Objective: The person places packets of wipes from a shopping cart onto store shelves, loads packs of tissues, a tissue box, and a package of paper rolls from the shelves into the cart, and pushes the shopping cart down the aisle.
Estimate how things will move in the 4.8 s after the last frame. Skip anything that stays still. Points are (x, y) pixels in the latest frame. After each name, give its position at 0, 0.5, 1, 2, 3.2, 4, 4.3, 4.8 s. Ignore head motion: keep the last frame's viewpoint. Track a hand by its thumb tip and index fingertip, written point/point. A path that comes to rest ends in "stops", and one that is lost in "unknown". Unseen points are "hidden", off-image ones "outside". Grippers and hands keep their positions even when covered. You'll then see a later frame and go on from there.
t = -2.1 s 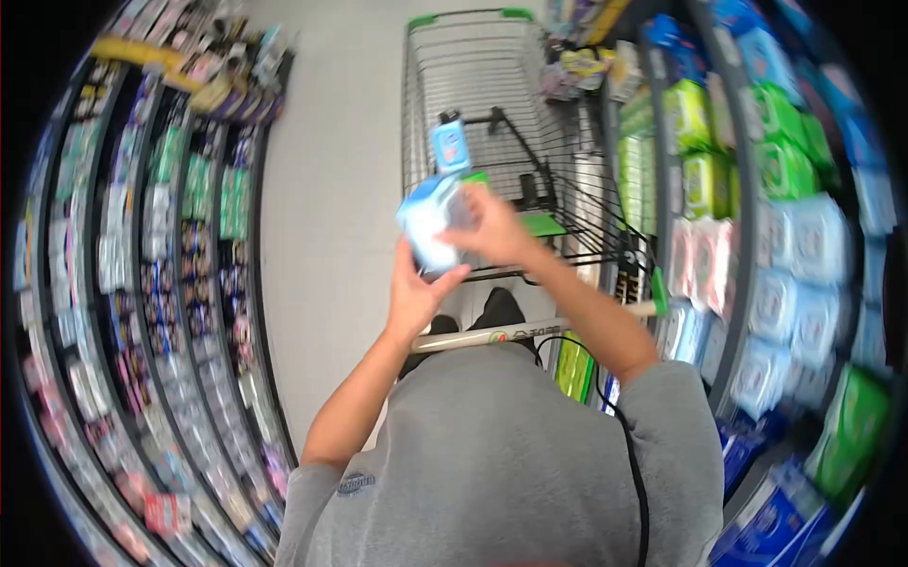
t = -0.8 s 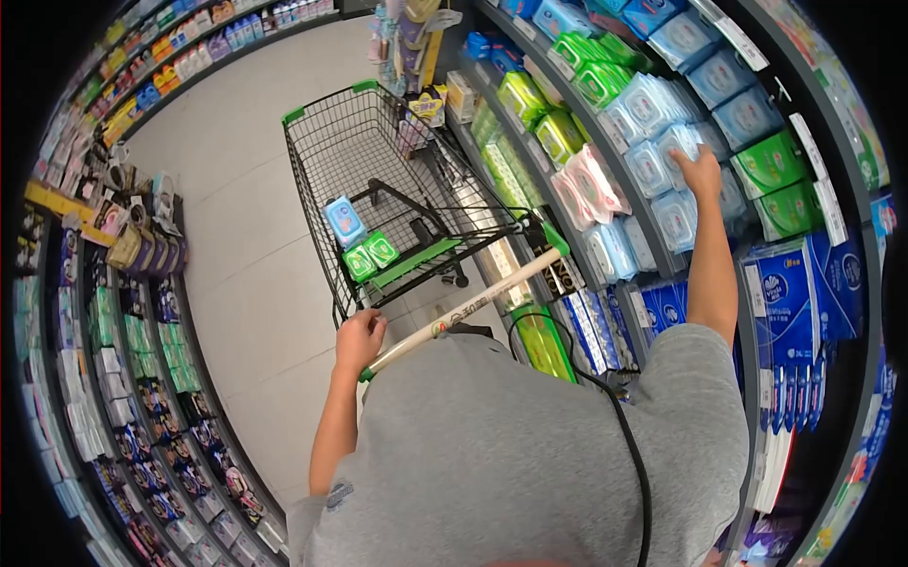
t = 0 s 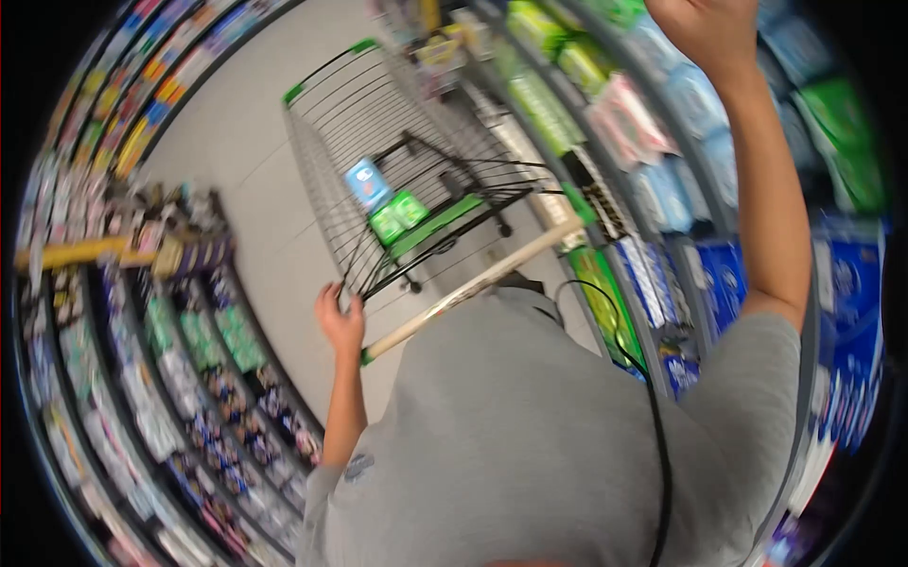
shopping cart with green trim: (404, 177) (405, 188) (430, 191) (402, 174) (408, 183) (408, 183) (408, 183) (384, 209)
green wipes packet: (407, 208) (407, 208) (418, 211) (417, 116) outside outside stops
green wipes packet: (387, 224) (387, 224) (387, 224) (387, 224) (387, 224) (387, 224) (387, 224) (412, 216)
left hand: (352, 298)/(339, 286) (360, 317)/(341, 306) (378, 334)/(350, 311) (395, 313)/(388, 286) (503, 492)/(581, 380) (444, 310)/(439, 299) (389, 313)/(364, 305) (406, 340)/(381, 332)
right hand: outside (425, 165)/(425, 150) (419, 226)/(425, 197) (431, 117)/(416, 123) outside (398, 89)/(398, 77) (404, 218)/(408, 207) (409, 225)/(416, 219)

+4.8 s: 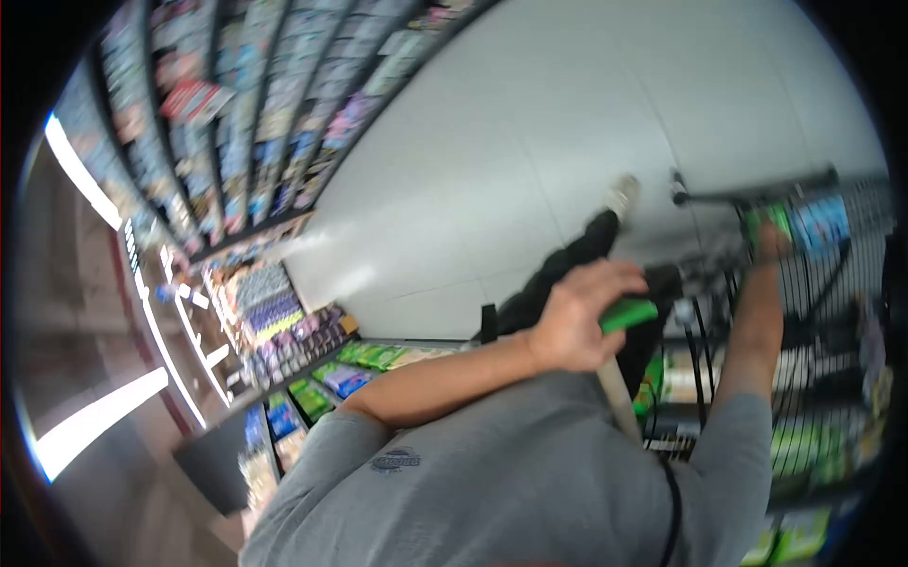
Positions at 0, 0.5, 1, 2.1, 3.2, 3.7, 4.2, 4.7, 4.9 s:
shopping cart with green trim: (802, 305) (815, 313) (816, 476) (841, 405) (853, 388) (846, 386) (838, 339) (838, 321) (835, 305)
green wipes packet: (768, 223) (777, 242) (849, 421) hidden hidden hidden hidden hidden hidden
blue baby wipes packet: (820, 224) (820, 224) (820, 224) (820, 224) (820, 224) (820, 224) (820, 224) (842, 218) (836, 212)
left hand: (611, 327)/(638, 285) (610, 328)/(641, 289) (728, 466)/(823, 448) (679, 344)/(695, 328) (695, 321)/(710, 309) (690, 318)/(723, 309) (682, 264)/(675, 232) (676, 276)/(669, 212) (659, 269)/(659, 207)
right hand: (760, 213)/(763, 222) (783, 235)/(774, 230) (839, 456)/(844, 411) unknown

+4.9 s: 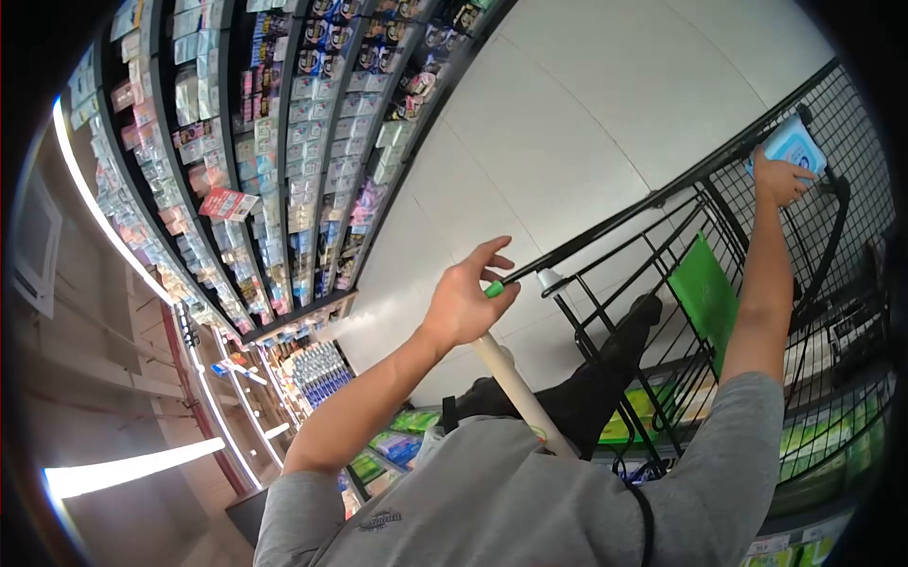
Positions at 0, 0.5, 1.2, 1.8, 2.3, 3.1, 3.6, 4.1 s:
shopping cart with green trim: (780, 255) (798, 260) (804, 252) (804, 252) (816, 297) (833, 259) (854, 252) (857, 253)
blue baby wipes packet: (789, 153) (771, 248) outside outside (548, 519) hidden hidden hidden
left hand: (512, 289)/(504, 239) (511, 273)/(506, 237) outside outside (580, 319)/(602, 300) (583, 225)/(600, 220) (602, 177)/(618, 172) (614, 187)/(626, 177)
right hand: (757, 148)/(810, 180) (783, 246)/(766, 235) outside outside (530, 554)/(584, 512) unknown

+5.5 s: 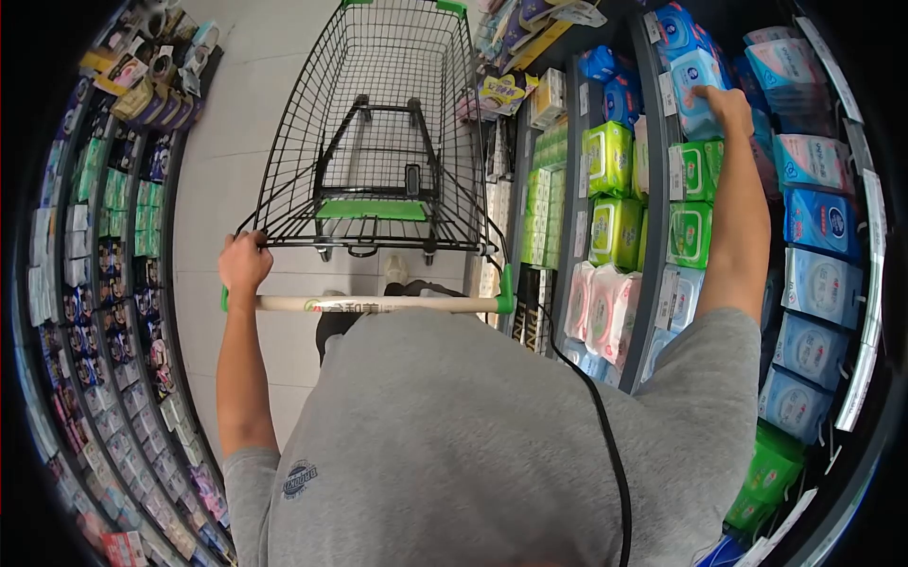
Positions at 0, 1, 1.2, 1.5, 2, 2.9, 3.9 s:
blue baby wipes packet: (699, 88) (694, 88) (693, 86) (695, 89) (689, 82) (690, 76) (693, 132)
right hand: (698, 95)/(721, 103) (695, 93)/(712, 93) (690, 100)/(709, 95) (692, 103)/(715, 91) (688, 105)/(710, 81) (662, 64)/(704, 65) (440, 233)/(448, 240)

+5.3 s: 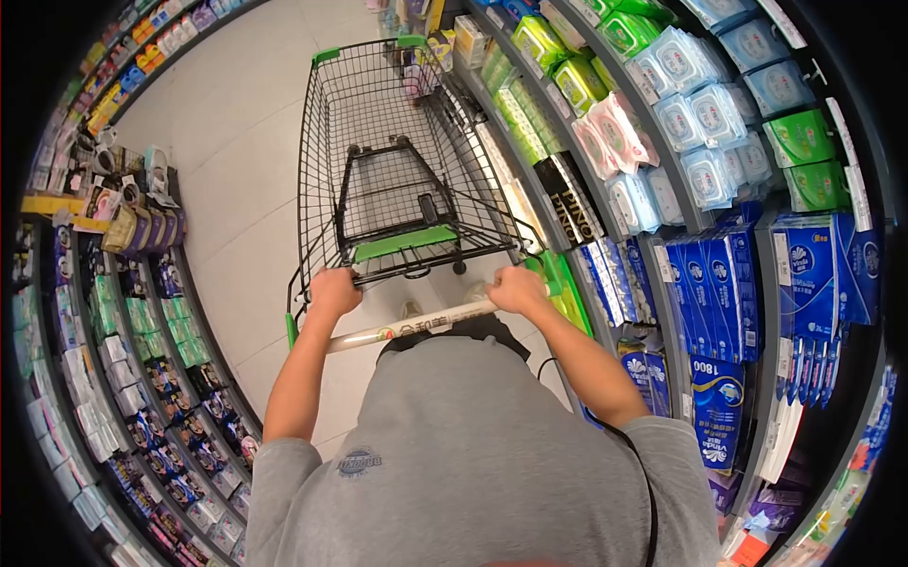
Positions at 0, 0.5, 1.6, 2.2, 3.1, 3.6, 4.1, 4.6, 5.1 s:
shopping cart with green trim: (390, 177) (418, 180) (410, 185) (426, 185) (469, 233) (530, 301) (562, 354) (563, 379) (564, 372)
left hand: (358, 292)/(351, 280) (380, 304)/(366, 291) (377, 305)/(364, 293) (375, 301)/(363, 288) (383, 321)/(381, 308) (453, 396)/(449, 387) (498, 438)/(495, 429) (522, 462)/(520, 449) (523, 467)/(521, 456)
right hand: (491, 288)/(501, 287) (503, 298)/(509, 298) (504, 298)/(510, 294) (507, 301)/(512, 297) (526, 324)/(528, 322) (579, 390)/(577, 384) (609, 423)/(607, 414) (626, 430)/(625, 425) (751, 380)/(762, 370)

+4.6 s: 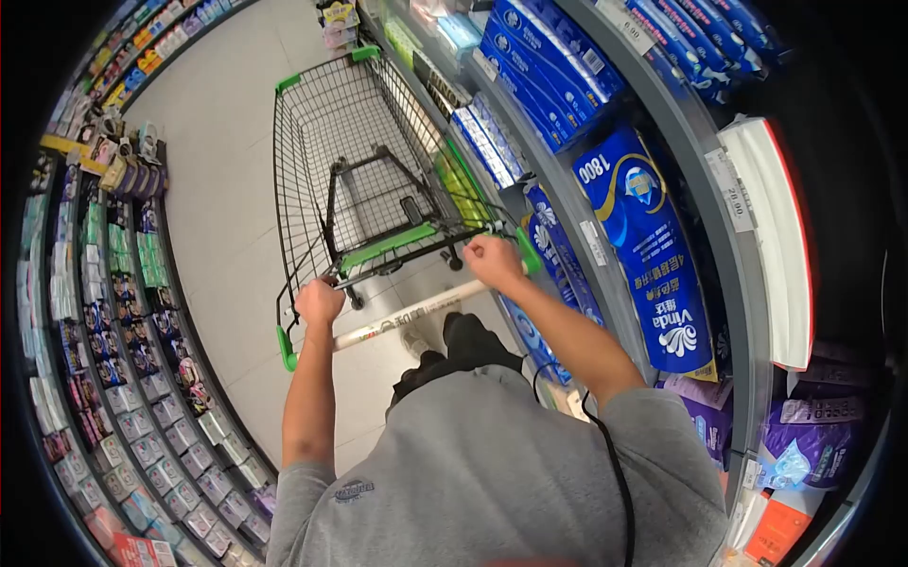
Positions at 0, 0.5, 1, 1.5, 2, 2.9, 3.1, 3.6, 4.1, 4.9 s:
shopping cart with green trim: (366, 184) (381, 187) (381, 174) (371, 170) (361, 167) (359, 166) (356, 168) (356, 177) (378, 164) (373, 155)
long dark blue tissue pack: (570, 43) (570, 43) (558, 42) (563, 38) (533, 55) (343, 212) (332, 231) (340, 238) (347, 247) (339, 230)
left hand: (330, 294)/(332, 282) (338, 309)/(341, 298) (337, 303)/(340, 297) (331, 291)/(335, 281) (332, 289)/(331, 278) (337, 212)/(347, 215) (322, 222)/(325, 227) (330, 234)/(321, 237) (337, 239)/(327, 252) (357, 249)/(352, 251)
right hand: (465, 249)/(471, 250) (613, 95)/(638, 91) (600, 79)/(613, 78) (600, 74)/(617, 75) (584, 111)/(614, 111) (453, 274)/(460, 264) (452, 266)/(459, 259) (466, 264)/(471, 258) (479, 270)/(484, 261) (500, 194)/(502, 192)

